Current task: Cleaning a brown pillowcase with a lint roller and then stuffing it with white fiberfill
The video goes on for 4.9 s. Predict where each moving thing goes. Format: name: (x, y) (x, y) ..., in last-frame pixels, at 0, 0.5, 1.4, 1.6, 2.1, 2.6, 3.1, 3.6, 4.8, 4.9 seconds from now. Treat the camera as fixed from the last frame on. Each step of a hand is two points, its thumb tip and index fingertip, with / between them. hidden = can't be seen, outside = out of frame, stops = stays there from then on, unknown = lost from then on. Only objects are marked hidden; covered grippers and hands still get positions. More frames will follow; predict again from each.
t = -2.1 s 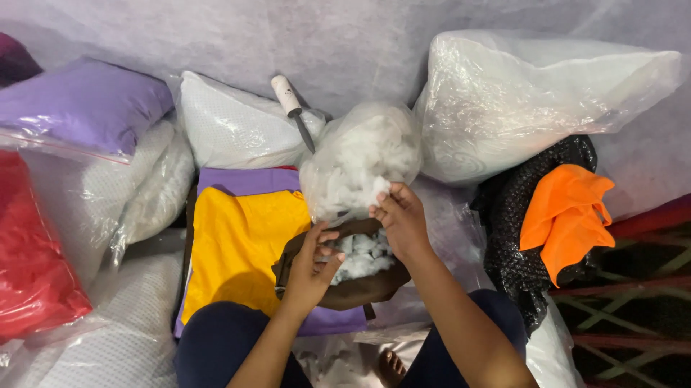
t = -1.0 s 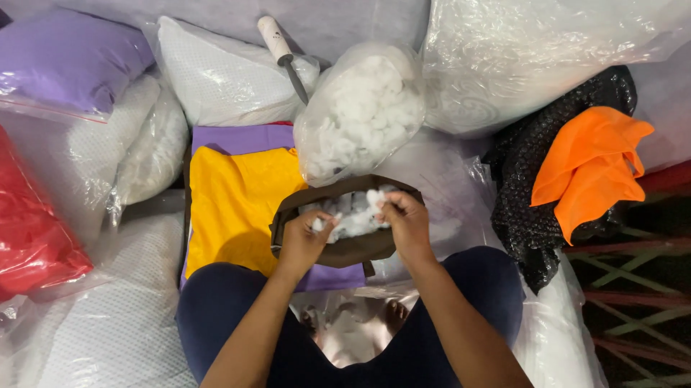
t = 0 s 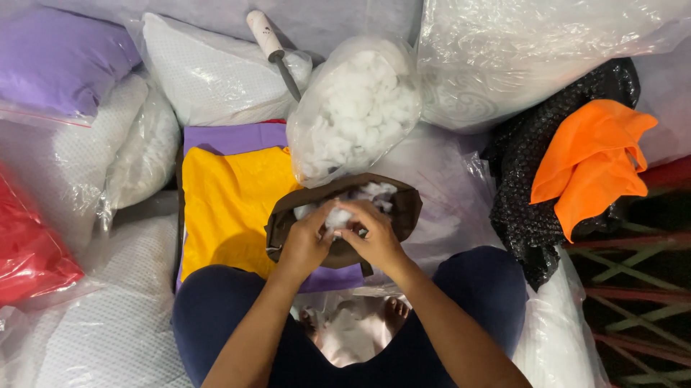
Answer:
small white fiberfill tuft: hidden hidden hidden hidden hidden (366, 158) (349, 202) (350, 210) (361, 212) (382, 194)
left hand: (332, 233)/(336, 199) (321, 222)/(322, 209) (366, 260)/(369, 239) (367, 257)/(373, 252) (366, 253)/(371, 239) (352, 247)/(358, 235) (356, 237)/(311, 181) (355, 225)/(355, 215) (354, 213)/(358, 203) (332, 205)/(336, 202)
right hand: (341, 226)/(339, 208) (358, 215)/(351, 202) (421, 212)/(416, 206) (421, 208)/(419, 204) (322, 171)/(325, 123) (375, 172)/(376, 165) (361, 212)/(362, 205) (368, 216)/(359, 207) (384, 218)/(372, 203) (406, 204)/(397, 190)

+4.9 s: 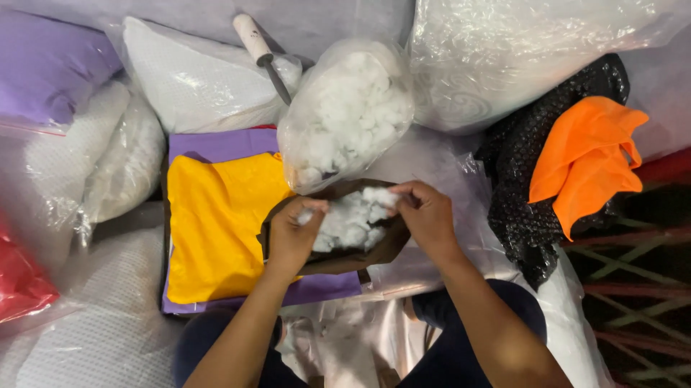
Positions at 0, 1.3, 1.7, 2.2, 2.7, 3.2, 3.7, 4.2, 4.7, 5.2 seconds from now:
small white fiberfill tuft: (375, 198) (349, 205) (311, 205) (340, 219) (342, 218) hidden hidden hidden hidden hidden
large white fiberfill clump: hidden hidden hidden hidden hidden hidden hidden (331, 141) (330, 180) (318, 171)
left hand: (323, 211)/(328, 208) (314, 212)/(321, 204) (304, 210)/(311, 201) (326, 223)/(333, 214) (309, 223)/(314, 217) (304, 243)/(307, 210) (328, 234)/(319, 210) (305, 217)/(308, 200) (342, 220)/(325, 183) (317, 196)/(317, 183)
right hand: (399, 206)/(389, 193) (397, 194)/(393, 188) (389, 212)/(382, 201) (375, 218)/(376, 202) (377, 209)/(368, 213) (368, 220)/(365, 219) (327, 169)/(327, 138) (339, 142)/(338, 140) (348, 216)/(346, 208) (405, 180)/(411, 173)

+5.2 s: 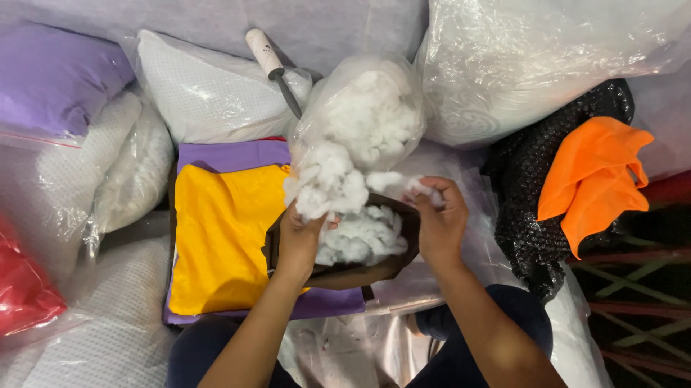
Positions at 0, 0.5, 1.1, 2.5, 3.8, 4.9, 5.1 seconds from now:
left hand: (325, 206)/(325, 193) (341, 215)/(327, 193) (333, 223)/(326, 190) (312, 214)/(309, 202) (323, 215)/(320, 204) (314, 217)/(304, 198) (339, 219)/(321, 199)
right hand: (413, 192)/(419, 185) (355, 254)/(349, 248) (359, 232)/(364, 207) (386, 214)/(389, 212) (356, 236)/(362, 228) (353, 204)/(354, 182) (344, 217)/(335, 207)

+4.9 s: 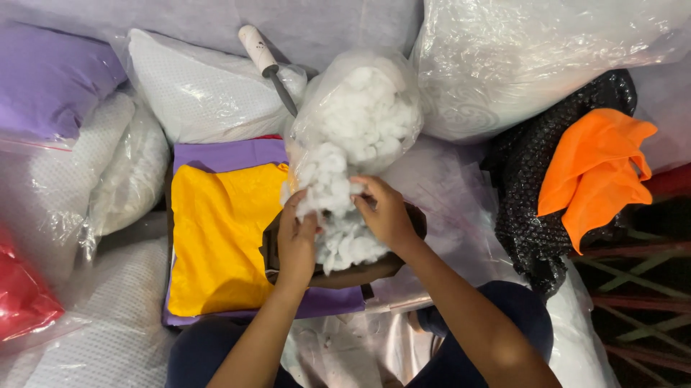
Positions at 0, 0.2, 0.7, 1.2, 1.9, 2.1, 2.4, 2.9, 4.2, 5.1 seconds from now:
left hand: (314, 213)/(304, 193) (339, 214)/(321, 195) (307, 199)/(303, 197) (311, 206)/(302, 198) (313, 206)/(302, 200) (313, 208)/(302, 199) (324, 216)/(316, 196) (313, 206)/(306, 197) (323, 212)/(318, 205) (306, 203)/(305, 189)
right hand: (354, 199)/(354, 177) (344, 213)/(335, 202) (382, 216)/(384, 199) (368, 198)/(367, 194) (361, 253)/(355, 242) (350, 252)/(349, 237) (360, 217)/(367, 191) (405, 187)/(408, 180) (357, 212)/(356, 198) (356, 216)/(355, 219)

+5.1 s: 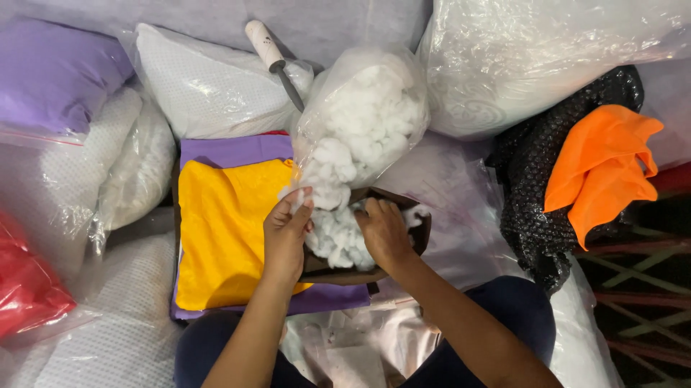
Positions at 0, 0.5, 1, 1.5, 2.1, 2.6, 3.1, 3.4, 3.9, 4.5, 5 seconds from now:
large white fiberfill clump: (326, 176) (328, 176) (334, 177) (328, 175) (325, 178) (325, 178) (328, 180) (328, 178) (322, 176) (306, 171) (312, 172)
left hand: (309, 201)/(308, 187) (324, 216)/(329, 197) (302, 193)/(309, 178) (303, 194)/(299, 186) (352, 233)/(341, 207) (367, 252)/(355, 218) (331, 229)/(337, 215) (331, 222)/(334, 195) (314, 207)/(309, 198) (295, 197)/(298, 195) (296, 204)/(298, 198)
right hand: (358, 214)/(358, 217) (340, 225)/(338, 202) (368, 227)/(357, 223) (397, 210)/(390, 204) (410, 202)/(415, 182) (382, 215)/(382, 223) (354, 207)/(347, 189) (351, 213)/(339, 205) (418, 178)/(422, 170) (349, 235)/(346, 218) (340, 224)/(334, 213)

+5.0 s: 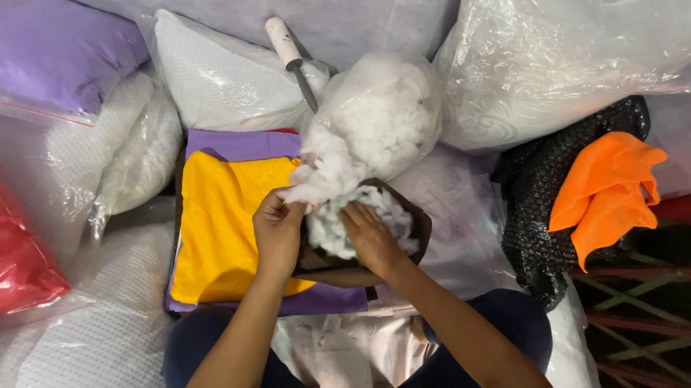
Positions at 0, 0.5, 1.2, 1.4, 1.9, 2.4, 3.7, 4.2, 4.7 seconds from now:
large white fiberfill clump: (324, 172) (330, 193) (299, 193) (291, 185) (292, 188) (349, 232) (293, 236) (277, 228) (277, 218)
left hand: (306, 203)/(309, 197) (318, 209)/(321, 214) (319, 200)/(305, 194) (311, 196)/(294, 190) (309, 195)/(296, 193) (359, 255)/(353, 221) (289, 244)/(280, 228) (280, 233)/(274, 223) (282, 223)/(271, 215)
right hand: (345, 226)/(340, 215) (356, 217)/(376, 180) (417, 193)/(423, 183) (398, 205)/(403, 196) (344, 267)/(340, 253) (370, 234)/(370, 214) (337, 247)/(329, 236) (325, 248)/(327, 230) (337, 240)/(332, 224)

